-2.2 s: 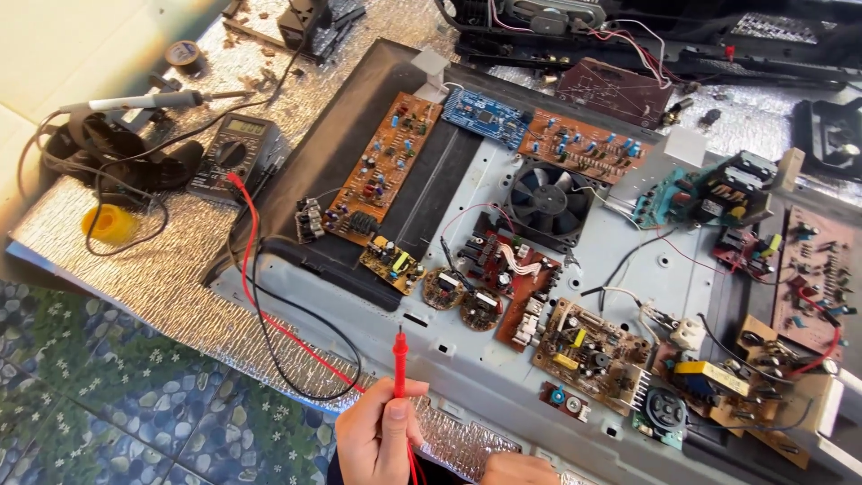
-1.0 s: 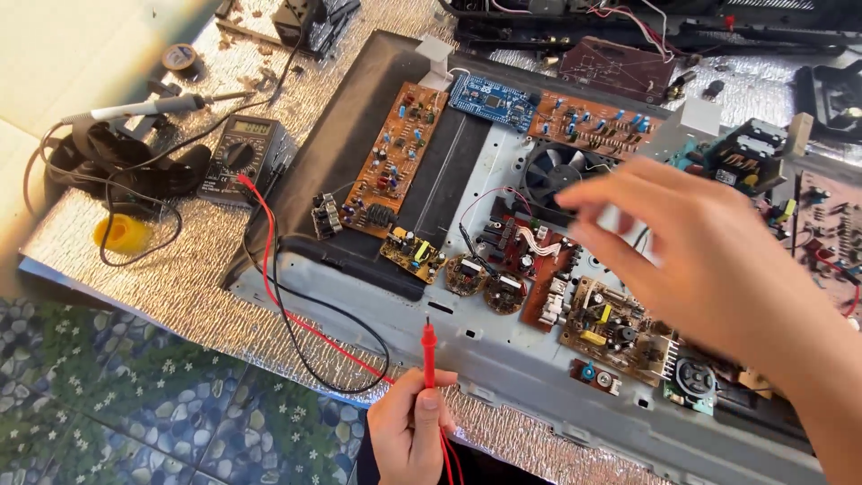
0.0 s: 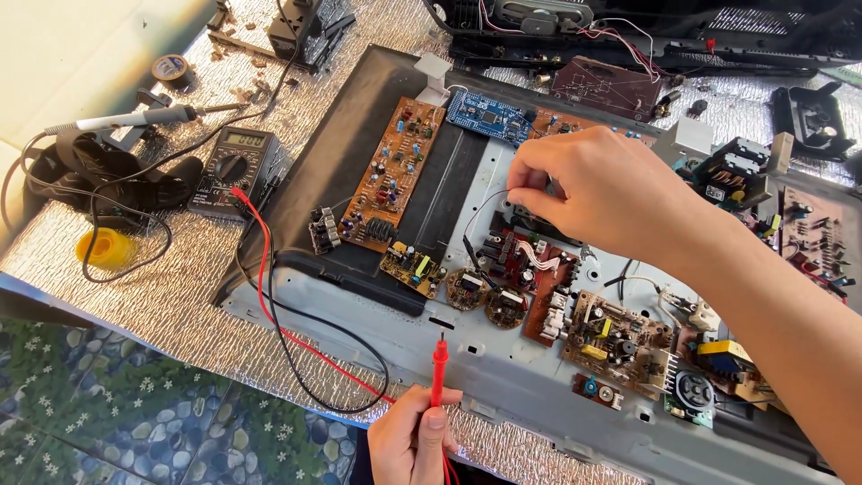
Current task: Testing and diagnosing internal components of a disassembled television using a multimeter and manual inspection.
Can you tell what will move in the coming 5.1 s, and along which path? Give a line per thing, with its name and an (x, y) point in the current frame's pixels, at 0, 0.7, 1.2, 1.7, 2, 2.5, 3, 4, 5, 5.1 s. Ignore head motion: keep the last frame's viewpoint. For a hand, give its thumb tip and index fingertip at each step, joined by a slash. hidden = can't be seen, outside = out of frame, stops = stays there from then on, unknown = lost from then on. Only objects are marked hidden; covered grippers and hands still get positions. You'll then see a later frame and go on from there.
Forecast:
thin red-and-black fan wire with black end: (482, 203) (481, 199) (481, 203) (481, 203) (485, 199) (517, 203) (522, 197) (487, 205) stops
right hand: (519, 195)/(525, 203) (517, 186)/(517, 196) (522, 189)/(523, 199) (520, 189)/(521, 198) (523, 184)/(522, 191) (571, 180)/(571, 195) (571, 180)/(571, 191) (537, 193)/(533, 202) (531, 191)/(525, 199) (532, 192)/(526, 197)

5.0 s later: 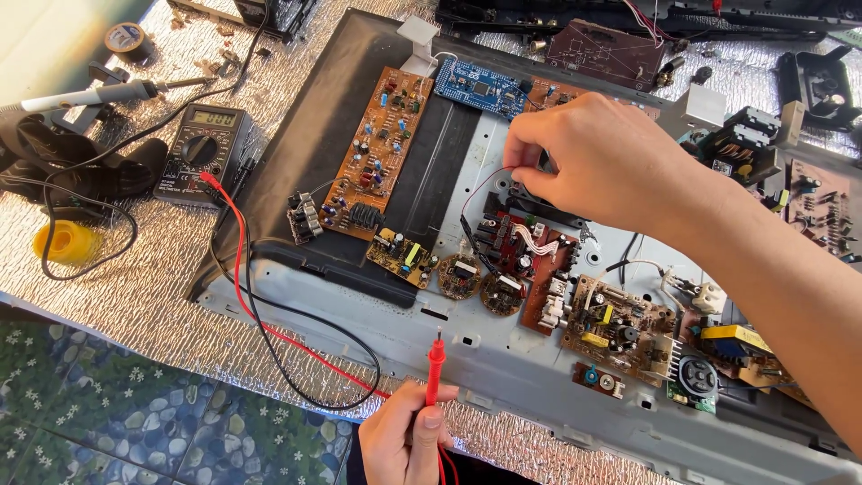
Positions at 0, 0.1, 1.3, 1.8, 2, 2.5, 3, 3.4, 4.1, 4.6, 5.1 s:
red multimeter test probe: (434, 372) (435, 370) (482, 232) (500, 221) (501, 222) (492, 222) (502, 221) (496, 222) (481, 251) (474, 271) (464, 280)
left hand: (427, 404)/(457, 393) (427, 404)/(456, 392) (468, 270)/(474, 254) (484, 255)/(496, 239) (483, 257)/(495, 241) (479, 256)/(487, 242) (488, 255)/(499, 234) (483, 256)/(493, 240) (465, 296)/(477, 269) (452, 321)/(466, 292) (441, 333)/(453, 301)
right hand: (529, 169)/(522, 178) (530, 170)/(523, 175) (532, 171)/(526, 175) (537, 168)/(527, 175) (536, 166)/(526, 171) (529, 168)/(526, 172) (532, 168)/(527, 170) (533, 170)/(526, 175) (513, 166)/(507, 172) (508, 168)/(502, 171) (508, 174)/(513, 176)

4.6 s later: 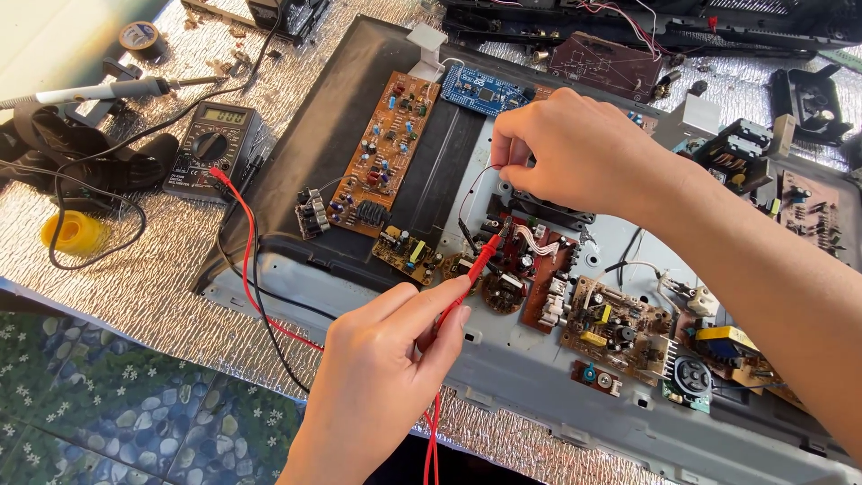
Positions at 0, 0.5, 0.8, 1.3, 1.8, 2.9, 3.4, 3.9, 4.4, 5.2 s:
red multimeter test probe: (478, 264) (469, 272) (460, 278) (443, 288) (444, 288) (441, 289) (438, 291) (435, 291) (435, 295) (472, 311)
thin red-and-black fan wire with black end: (474, 183) (484, 186) (484, 195) (486, 196) (484, 197) (486, 192) (484, 194) (492, 193) (492, 195) (456, 201)
left hand: (456, 312)/(470, 284) (446, 323)/(458, 292) (438, 330)/(449, 300) (423, 341)/(436, 312) (423, 340)/(434, 310) (420, 340)/(431, 310) (417, 341)/(428, 311) (418, 343)/(428, 311) (415, 346)/(428, 314) (463, 380)/(459, 360)
right hand: (511, 169)/(505, 173) (511, 175)/(516, 177) (519, 179)/(526, 181) (531, 189)/(529, 185) (529, 188)/(526, 187) (528, 182)/(539, 192) (521, 183)/(522, 188) (528, 182)/(532, 187) (531, 182)/(533, 188) (543, 337)/(514, 282)

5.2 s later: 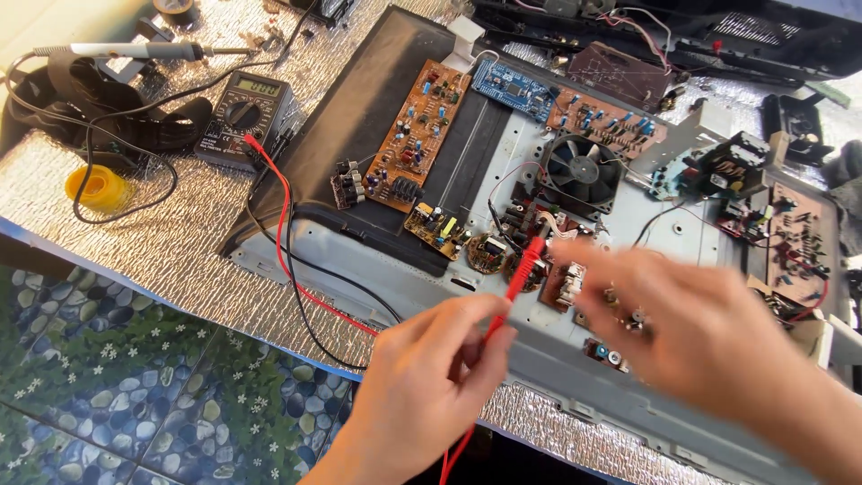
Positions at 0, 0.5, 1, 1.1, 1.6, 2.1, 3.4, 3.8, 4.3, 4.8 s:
red multimeter test probe: (520, 273) (609, 363) (688, 262) (681, 197) (579, 109) (590, 102) stops
thin red-and-black fan wire with black end: (506, 175) (520, 177) (530, 179) (530, 171) (540, 170) (541, 176) (546, 170) (549, 171) stops
left hand: (508, 337)/(506, 318) (566, 261)/(564, 259) (533, 159)/(525, 165) (531, 149)/(529, 158) (528, 172)/(545, 132) (516, 181)/(523, 180) (542, 168)/(542, 162) (539, 176)/(544, 176) stops
right hand: (578, 305)/(559, 250) (582, 404)/(585, 385) (670, 316)/(648, 300) (644, 267)/(642, 248) (553, 170)/(565, 153) (564, 169)/(571, 155) (563, 166)/(564, 142) stops

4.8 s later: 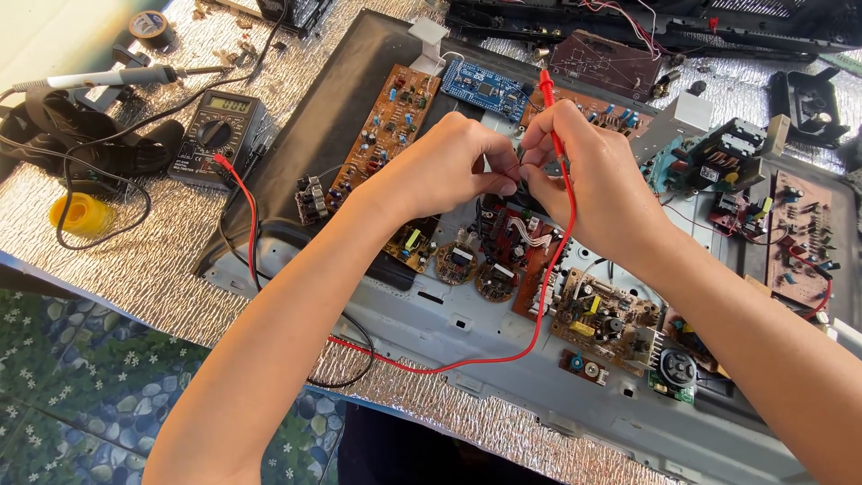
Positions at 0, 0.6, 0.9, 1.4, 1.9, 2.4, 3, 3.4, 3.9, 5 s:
red multimeter test probe: (551, 109) (552, 110) (550, 111) (539, 117) (545, 120) (553, 124) (546, 124) (547, 123) (543, 123) (535, 124)
left hand: (511, 185)/(510, 183) (512, 182)/(513, 183) (508, 186)/(515, 181) (510, 191)/(504, 158) (516, 191)/(516, 176) (513, 188)/(518, 178) (519, 184)/(519, 178) (507, 180)/(510, 178) (491, 169)/(510, 188) (496, 182)/(492, 192)
right hand: (530, 172)/(527, 145) (531, 174)/(527, 144) (530, 173)/(527, 144) (533, 178)/(526, 154) (529, 177)/(527, 148) (531, 187)/(538, 151) (526, 188)/(533, 155) (528, 195)/(533, 159) stops

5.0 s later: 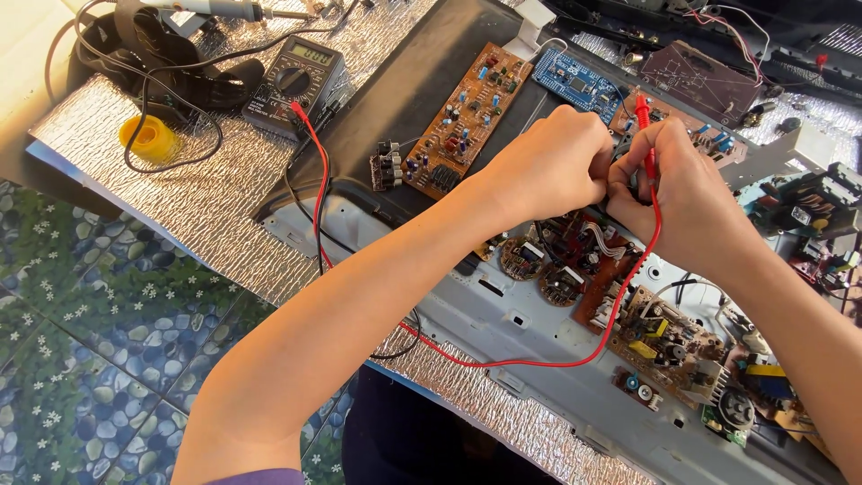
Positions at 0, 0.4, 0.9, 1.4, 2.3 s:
red multimeter test probe: (645, 132) (650, 132) (653, 134) (657, 136) outside
left hand: (587, 185)/(581, 195) (590, 190)/(584, 197) (591, 179)/(599, 189) (593, 189)/(589, 198) (619, 194)/(601, 209)
right hand: (620, 201)/(637, 173) (621, 195)/(636, 168) (617, 198)/(635, 169) (613, 204)/(634, 171) outside

